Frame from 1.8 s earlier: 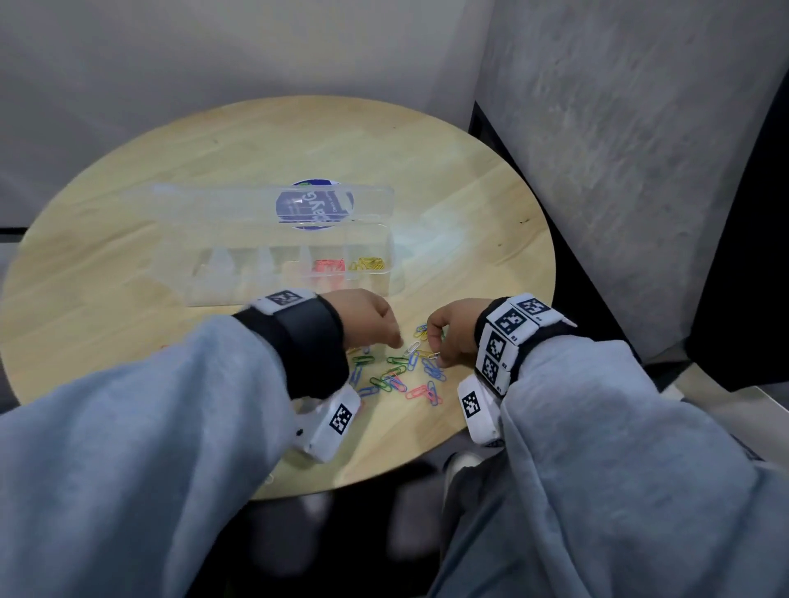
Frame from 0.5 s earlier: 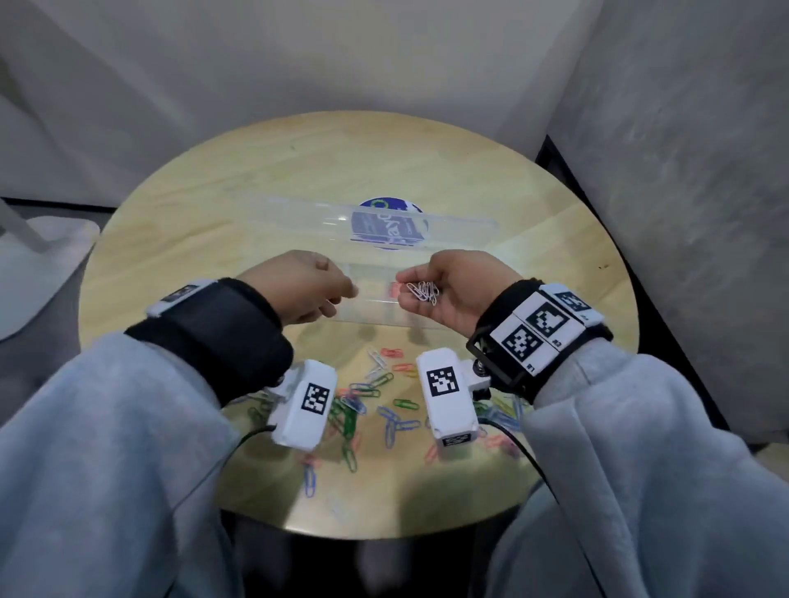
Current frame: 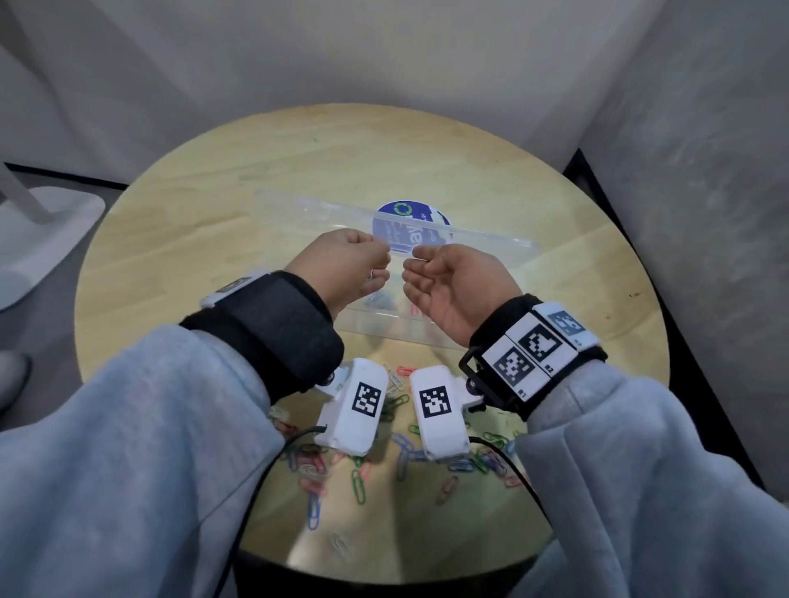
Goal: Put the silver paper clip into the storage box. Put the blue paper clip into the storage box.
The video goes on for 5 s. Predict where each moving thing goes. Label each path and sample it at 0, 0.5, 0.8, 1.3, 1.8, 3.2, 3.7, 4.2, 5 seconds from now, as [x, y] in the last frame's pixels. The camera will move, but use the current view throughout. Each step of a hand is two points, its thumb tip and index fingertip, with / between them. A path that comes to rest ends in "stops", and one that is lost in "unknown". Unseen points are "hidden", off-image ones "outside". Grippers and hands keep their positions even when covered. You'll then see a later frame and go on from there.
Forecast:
left hand: [387, 252]/[391, 251] [408, 260]/[423, 249] [447, 403]/[447, 394] [374, 458]/[391, 418] [412, 452]/[409, 420] [420, 406]/[440, 407] [438, 463]/[428, 447] [432, 461]/[431, 463] [475, 471]/[456, 444]
right hand: [424, 269]/[405, 254] [523, 313]/[515, 315] [536, 357]/[546, 362] [530, 432]/[522, 400] [513, 458]/[507, 420] [518, 380]/[499, 382] [538, 422]/[551, 425] [534, 467]/[550, 453] [502, 447]/[513, 446]

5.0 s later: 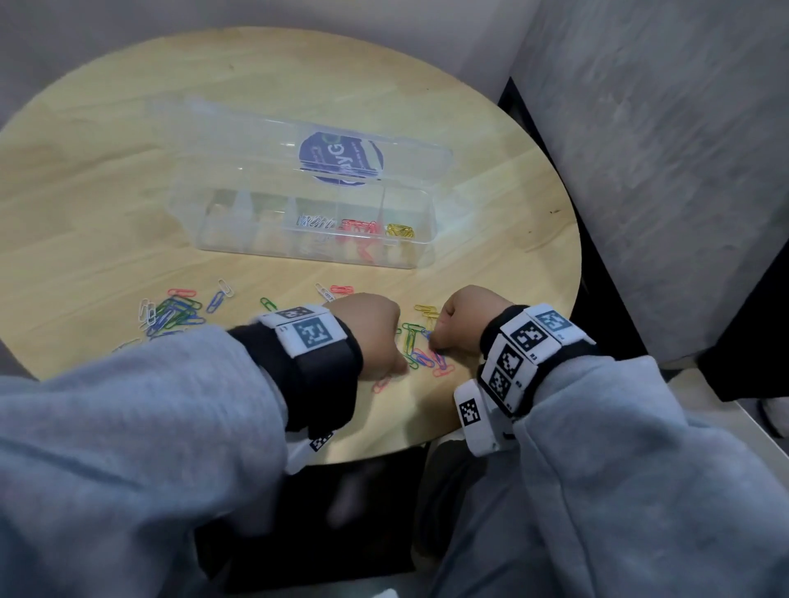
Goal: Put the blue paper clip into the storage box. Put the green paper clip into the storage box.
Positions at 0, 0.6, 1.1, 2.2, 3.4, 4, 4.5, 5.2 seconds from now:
bunch of blue paper clips: hidden [450, 323] [466, 323] hidden [455, 263] [391, 262] [300, 189] hidden
bunch of blue paper clips: hidden hidden [393, 314] hidden hidden [270, 232] [237, 183] hidden
left hand: [405, 361]/[388, 342] [374, 342]/[375, 345] [381, 328]/[372, 333] [402, 344]/[409, 337] [401, 284]/[397, 292] [263, 197]/[287, 195] [213, 192]/[248, 150] [321, 233]/[326, 223]
right hand: [431, 343]/[441, 341] [445, 321]/[448, 316] [454, 320]/[446, 320] [435, 342]/[453, 340] [468, 244]/[449, 252] [393, 249]/[365, 245] [295, 177]/[273, 157] [435, 261]/[431, 267]

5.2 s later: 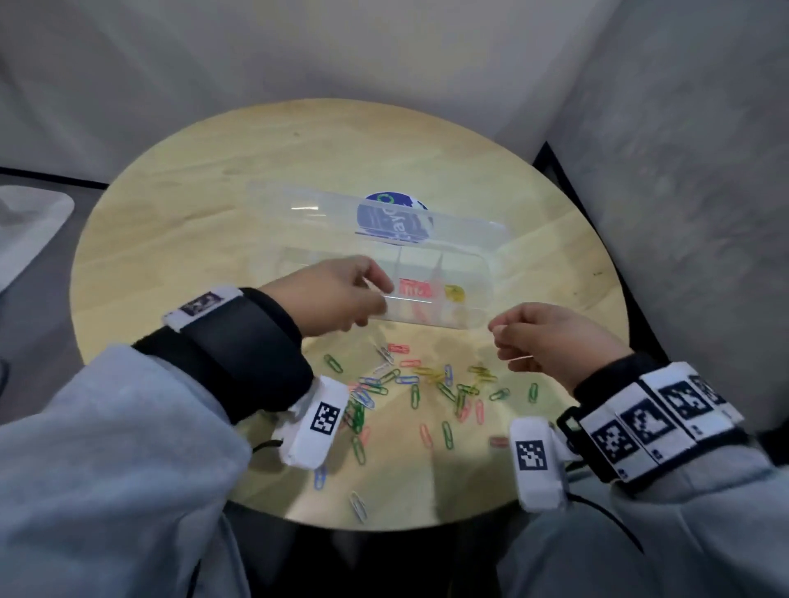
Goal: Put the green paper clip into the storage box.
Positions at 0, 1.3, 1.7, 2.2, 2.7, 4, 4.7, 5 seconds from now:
bunch of green paper clips: hidden hidden [421, 360] [392, 344] hidden hidden hidden hidden
left hand: [389, 303]/[394, 294] [403, 392]/[407, 397] [414, 367]/[431, 356] [424, 326]/[428, 336] [437, 381]/[450, 375] [401, 405]/[404, 389] [380, 467]/[380, 398] [461, 432]/[431, 408]
right hand: [492, 330]/[489, 337] [488, 387]/[483, 373] [491, 382]/[485, 366] [495, 371]/[493, 373] [535, 323]/[518, 321] [482, 387]/[479, 374] [481, 389]/[469, 377] [478, 391]/[470, 387]

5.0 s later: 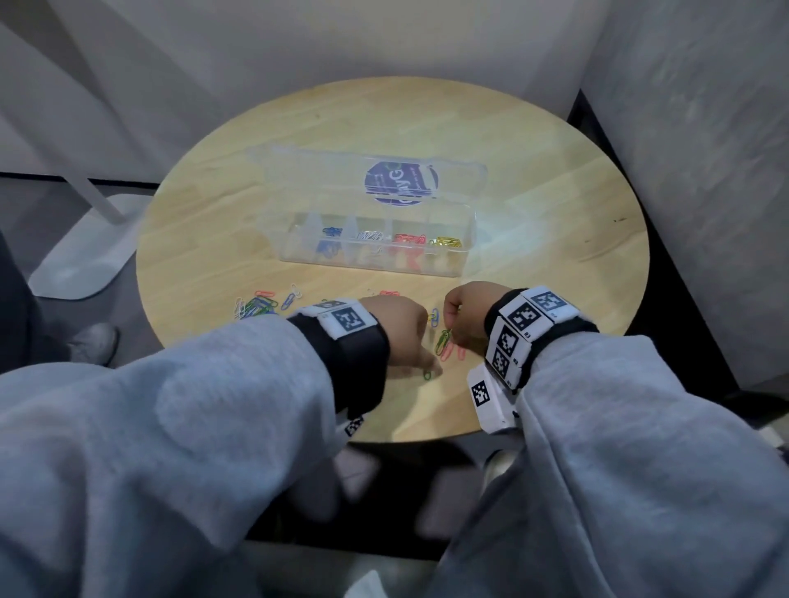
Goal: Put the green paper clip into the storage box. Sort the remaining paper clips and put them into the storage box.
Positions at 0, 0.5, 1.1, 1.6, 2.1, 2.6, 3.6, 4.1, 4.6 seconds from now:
bunch of green paper clips: hidden hidden [474, 308] [467, 304] [459, 301] [451, 297] [281, 220] hidden hidden
bunch of green paper clips: hidden hidden [345, 285] [328, 294] [327, 297] [294, 242] stops
left hand: [439, 365]/[412, 343] [409, 365]/[411, 360] [359, 279]/[349, 265] [336, 279]/[363, 272] [342, 280]/[357, 276] [304, 203]/[317, 208] [221, 145]/[264, 152] [325, 312]/[327, 307] [311, 380]/[324, 370]
right hand: [463, 331]/[453, 326] [455, 310]/[457, 309] [469, 306]/[453, 314] [453, 341]/[447, 332] [446, 348]/[441, 338] [430, 293]/[419, 281] [304, 194]/[293, 191] [424, 302]/[416, 301] [397, 322]/[381, 317]

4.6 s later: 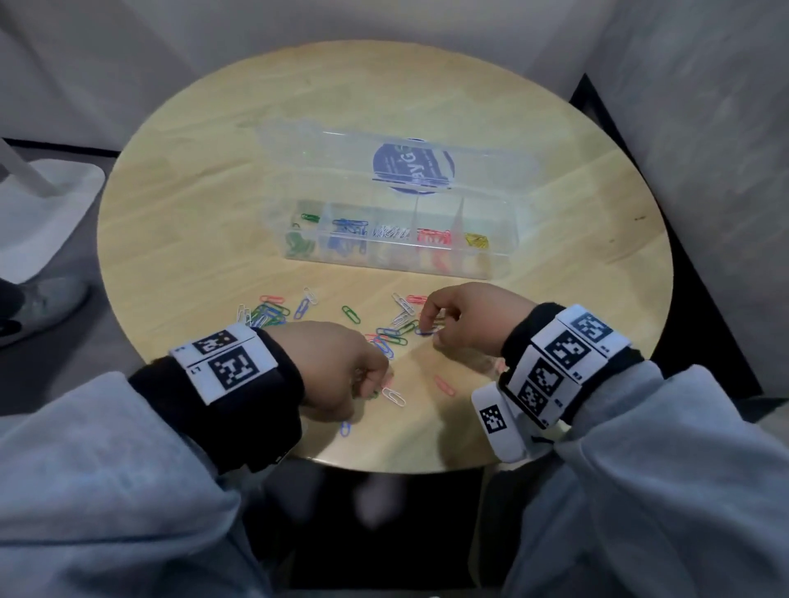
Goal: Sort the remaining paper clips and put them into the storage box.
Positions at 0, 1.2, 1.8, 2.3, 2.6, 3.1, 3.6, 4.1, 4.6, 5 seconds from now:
small bunch of blue paper clips: hidden hidden [341, 306] [337, 289] [334, 278] [329, 259] hidden hidden hidden hidden
left hand: [346, 406]/[361, 395] [380, 335]/[368, 331] [367, 281]/[368, 291] [385, 347]/[384, 340] [375, 341]/[376, 340] [319, 257]/[313, 249] [286, 286]/[301, 299] [304, 369]/[327, 357] [326, 376]/[324, 365] [327, 336]/[316, 332]
right hand: [438, 335]/[421, 330] [523, 266]/[513, 264] [470, 316]/[481, 318] [470, 326]/[469, 336] [463, 334]/[465, 337] [438, 300]/[432, 308] [394, 331]/[379, 323] [390, 337]/[385, 326] [402, 337]/[396, 324] [412, 332]/[414, 336]

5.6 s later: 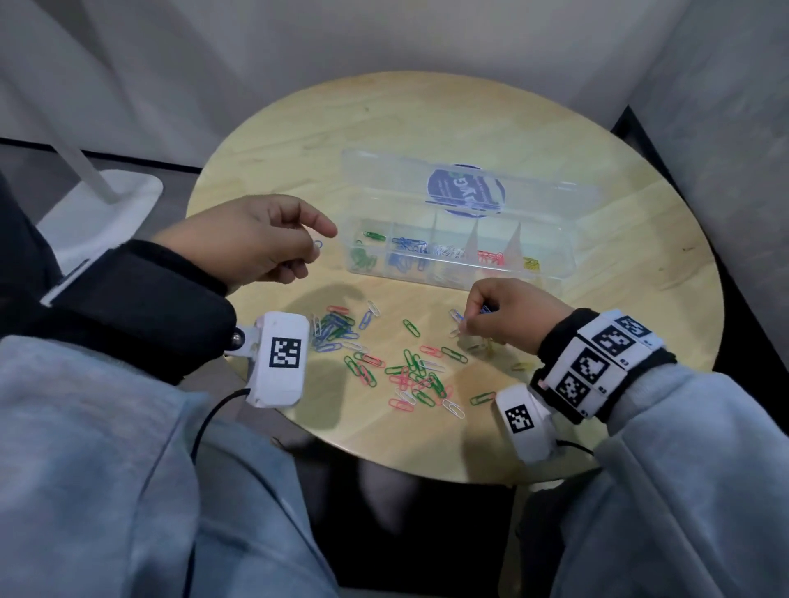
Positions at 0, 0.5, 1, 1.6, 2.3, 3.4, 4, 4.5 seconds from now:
small bunch of blue paper clips: [316, 245] hidden hidden hidden [285, 279] hidden [287, 255] [253, 236]
small bunch of blue paper clips: [485, 311] [435, 313] [424, 307] [420, 312] [416, 318] hidden [412, 321] [367, 320]
left hand: [319, 253]/[331, 238] [309, 296]/[304, 296] [331, 333]/[322, 320] [338, 333]/[337, 334] [310, 262]/[309, 260] [340, 327]/[350, 328] [316, 248]/[307, 249] [266, 225]/[256, 222]
right hand: [456, 327]/[473, 323] [424, 306]/[401, 303] [394, 292]/[393, 294] [379, 321]/[365, 312] [389, 315]/[394, 306] [366, 343]/[370, 339] [395, 322]/[400, 313] [349, 311]/[350, 304]

